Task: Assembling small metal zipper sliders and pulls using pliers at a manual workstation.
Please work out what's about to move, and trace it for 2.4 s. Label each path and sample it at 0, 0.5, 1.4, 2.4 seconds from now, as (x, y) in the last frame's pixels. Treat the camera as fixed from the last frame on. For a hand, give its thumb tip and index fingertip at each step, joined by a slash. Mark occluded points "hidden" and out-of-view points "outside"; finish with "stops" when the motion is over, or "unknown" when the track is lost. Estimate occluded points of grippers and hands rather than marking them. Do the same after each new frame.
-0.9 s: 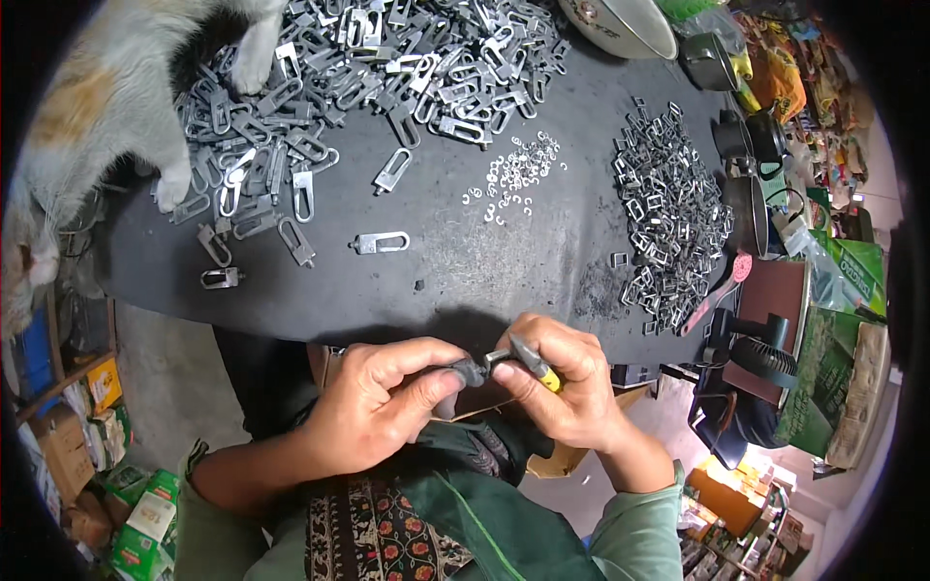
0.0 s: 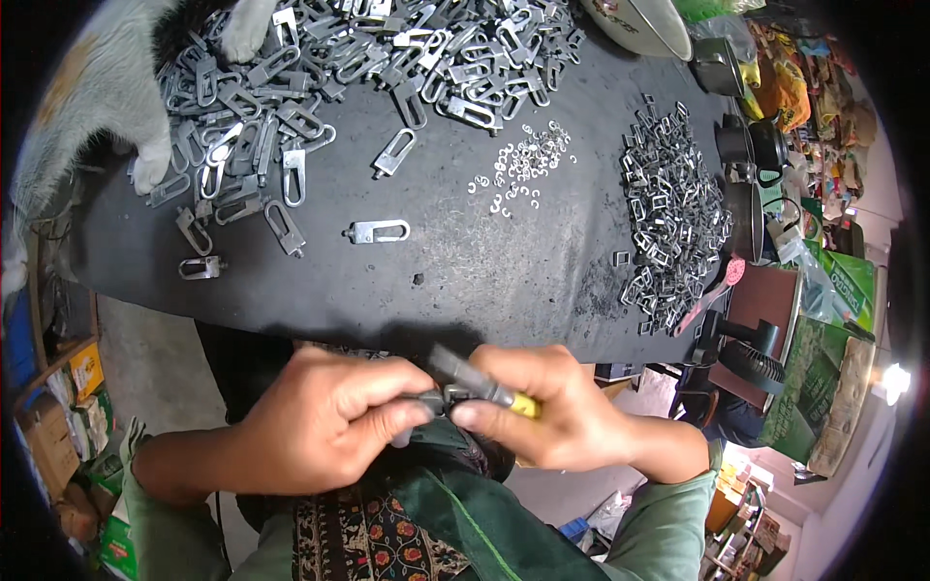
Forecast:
yellow-handled pliers: (491, 388) (527, 202) (496, 333) (668, 216)
metal zipper pull: (423, 402) (394, 396) (398, 355) hidden
small rectangular metal ring: (456, 395) (433, 391) (428, 354) hidden
left hand: (423, 401)/(431, 390) (397, 402)/(428, 374) (404, 363)/(421, 349) (269, 159)/(306, 112)
right hand: (453, 416)/(468, 394) (529, 228)/(551, 203) (508, 364)/(528, 297) (666, 233)/(675, 226)

